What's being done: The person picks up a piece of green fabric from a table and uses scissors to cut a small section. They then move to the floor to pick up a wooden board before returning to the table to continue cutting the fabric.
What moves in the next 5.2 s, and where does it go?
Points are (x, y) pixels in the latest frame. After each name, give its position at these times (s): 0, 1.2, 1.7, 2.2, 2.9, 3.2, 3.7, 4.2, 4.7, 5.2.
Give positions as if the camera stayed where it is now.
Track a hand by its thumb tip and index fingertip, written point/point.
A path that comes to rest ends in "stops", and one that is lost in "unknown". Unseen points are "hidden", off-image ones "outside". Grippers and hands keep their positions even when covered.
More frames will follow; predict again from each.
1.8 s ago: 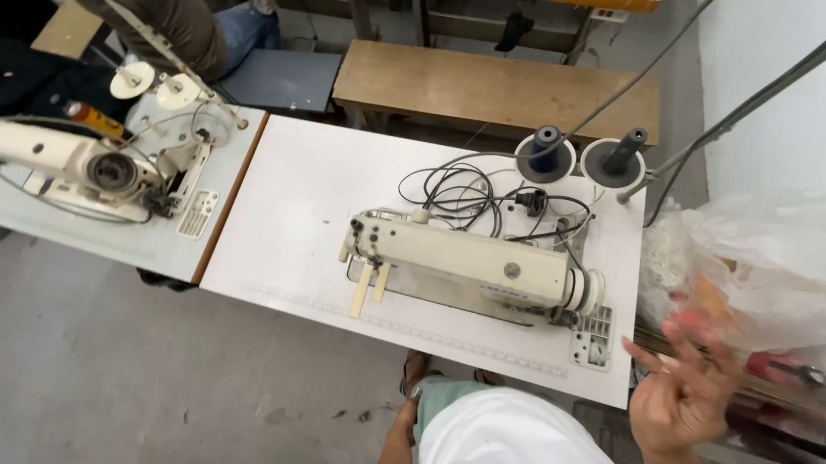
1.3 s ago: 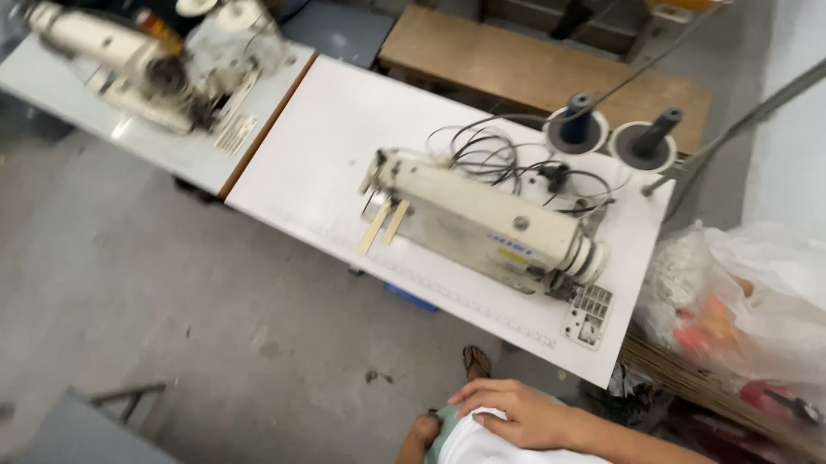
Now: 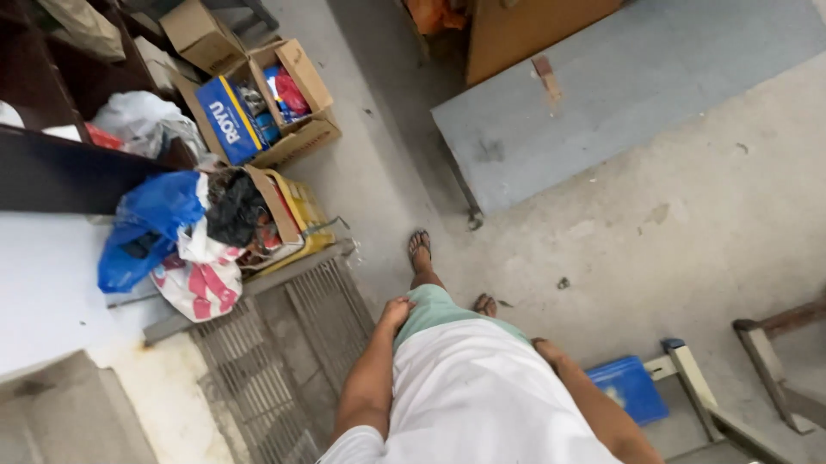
left hand: (419, 297)/(417, 294) outside/(326, 5) outside outside outside outside outside outside outside outside
right hand: (526, 339)/(527, 337) outside outside unknown

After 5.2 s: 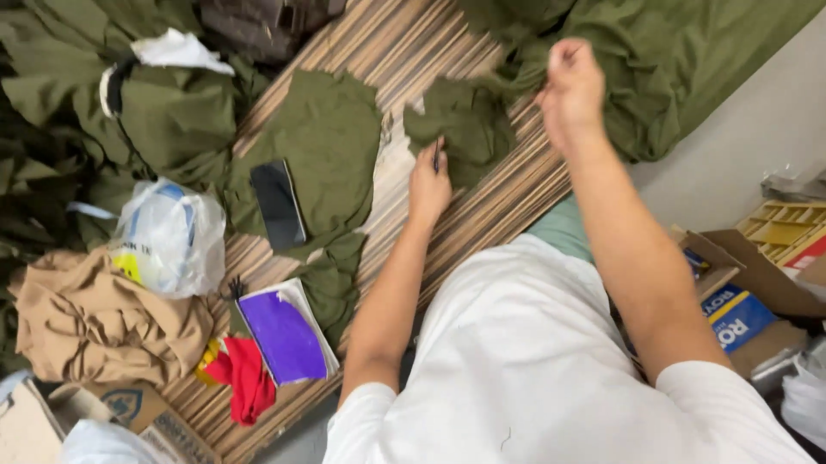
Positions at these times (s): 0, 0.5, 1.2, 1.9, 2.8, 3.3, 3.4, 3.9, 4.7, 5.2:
blue-handled thread snips: (438, 157) (413, 165) (448, 214) (452, 215) (447, 225) (458, 223) (475, 232) (561, 223) outside outside
small narrow green fabric scrap: (524, 71) (515, 152) (497, 209) (510, 227) (508, 202) (486, 209) (466, 199) (567, 206) outside outside
left hand: (440, 156)/(441, 141) (449, 150)/(448, 139) (474, 199)/(468, 183) (489, 209)/(478, 193) (480, 212)/(475, 206) (483, 208)/(482, 206) (501, 219)/(501, 216) (585, 213)/(589, 218) outside outside
right hand: (546, 67)/(555, 58) (550, 112)/(531, 96) (485, 193)/(478, 190) (505, 196)/(502, 194) (521, 185)/(520, 179) (499, 200)/(495, 204) (493, 206)/(485, 213) (580, 198)/(574, 192) outside outside

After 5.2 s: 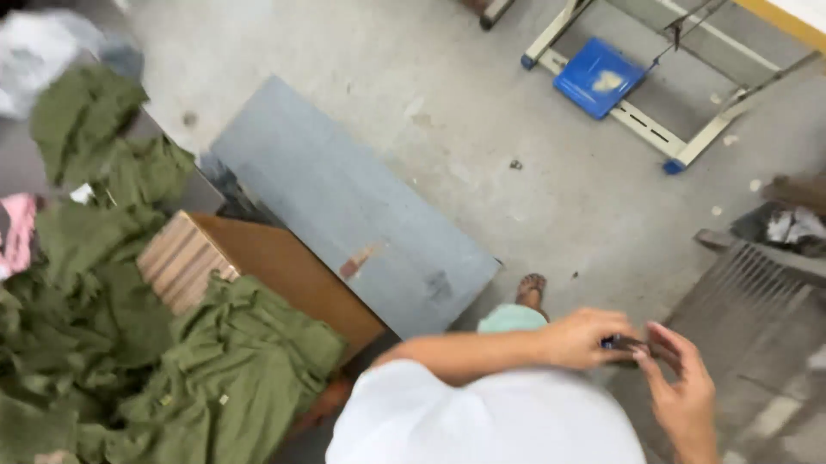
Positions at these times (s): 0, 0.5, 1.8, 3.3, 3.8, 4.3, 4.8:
blue-handled thread snips: (614, 343) (530, 89) outside hidden outside hidden hidden
small narrow green fabric scrap: (649, 351) (562, 80) outside hidden outside outside outside
left hand: (629, 360)/(635, 346) (550, 85)/(550, 75) outside outside outside outside outside
right hand: (644, 362)/(654, 341) (573, 80)/(571, 72) outside outside outside outside outside

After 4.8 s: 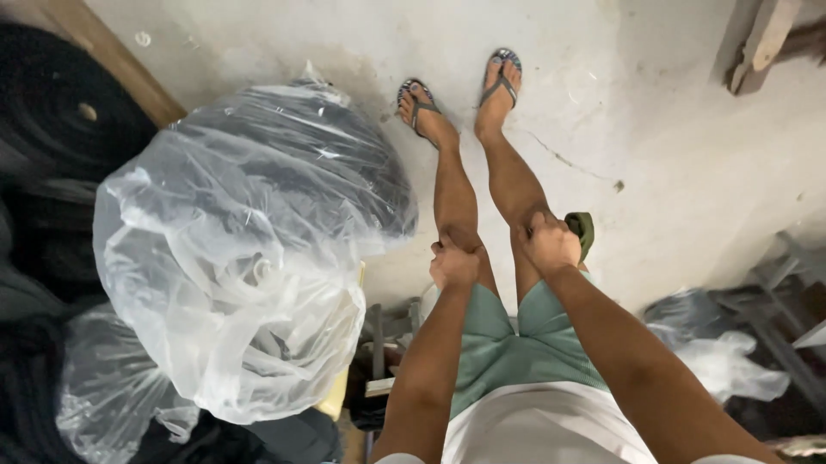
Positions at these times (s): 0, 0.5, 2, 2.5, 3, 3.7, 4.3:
small narrow green fabric scrap: (580, 233) (569, 239) (556, 237) (558, 236) (574, 220) (571, 222) (576, 214)
left hand: (482, 249)/(442, 236) (482, 250)/(441, 234) (477, 237)/(434, 219) (474, 235)/(437, 216) (477, 229)/(438, 210) (470, 237)/(445, 220) (472, 236)/(445, 221)
right hand: (518, 231)/(539, 229) (519, 235)/(528, 229) (505, 233)/(515, 228) (513, 228)/(517, 221) (532, 213)/(530, 209) stops

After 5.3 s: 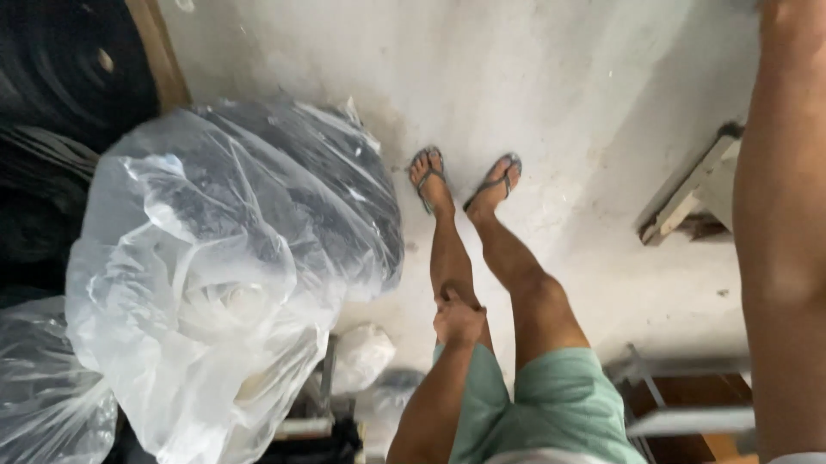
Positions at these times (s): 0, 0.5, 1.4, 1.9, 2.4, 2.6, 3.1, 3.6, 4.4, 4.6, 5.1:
small narrow green fabric scrap: hidden hidden outside outside outside outside outside outside (680, 47) hidden hidden
left hand: (482, 304)/(446, 287) (482, 299)/(448, 281) (484, 288)/(449, 275) (481, 286)/(450, 274) (489, 117)/(478, 107) outside outside outside outside outside outside

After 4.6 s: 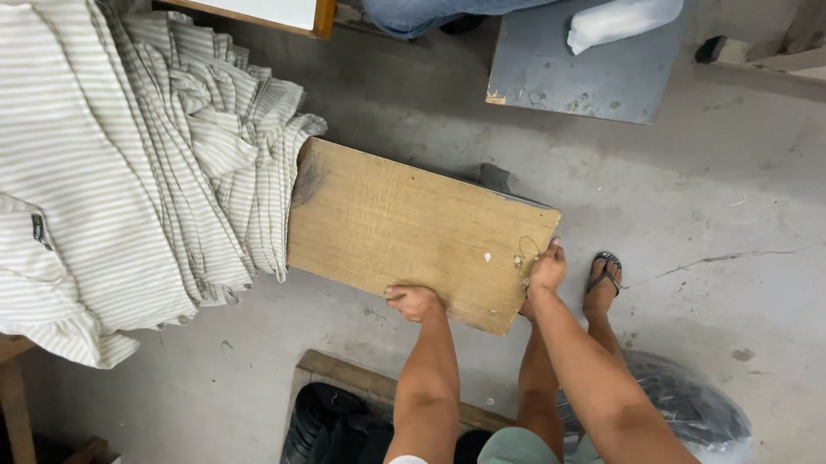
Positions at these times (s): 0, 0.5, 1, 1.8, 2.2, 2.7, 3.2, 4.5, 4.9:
right hand: (557, 238)/(544, 246) (560, 241)/(547, 248) (552, 238)/(541, 246) (556, 240)/(543, 247) (563, 236)/(550, 242) (611, 266)/(614, 269) (570, 235)/(556, 243) (525, 174)/(533, 180) (565, 173)/(567, 183)

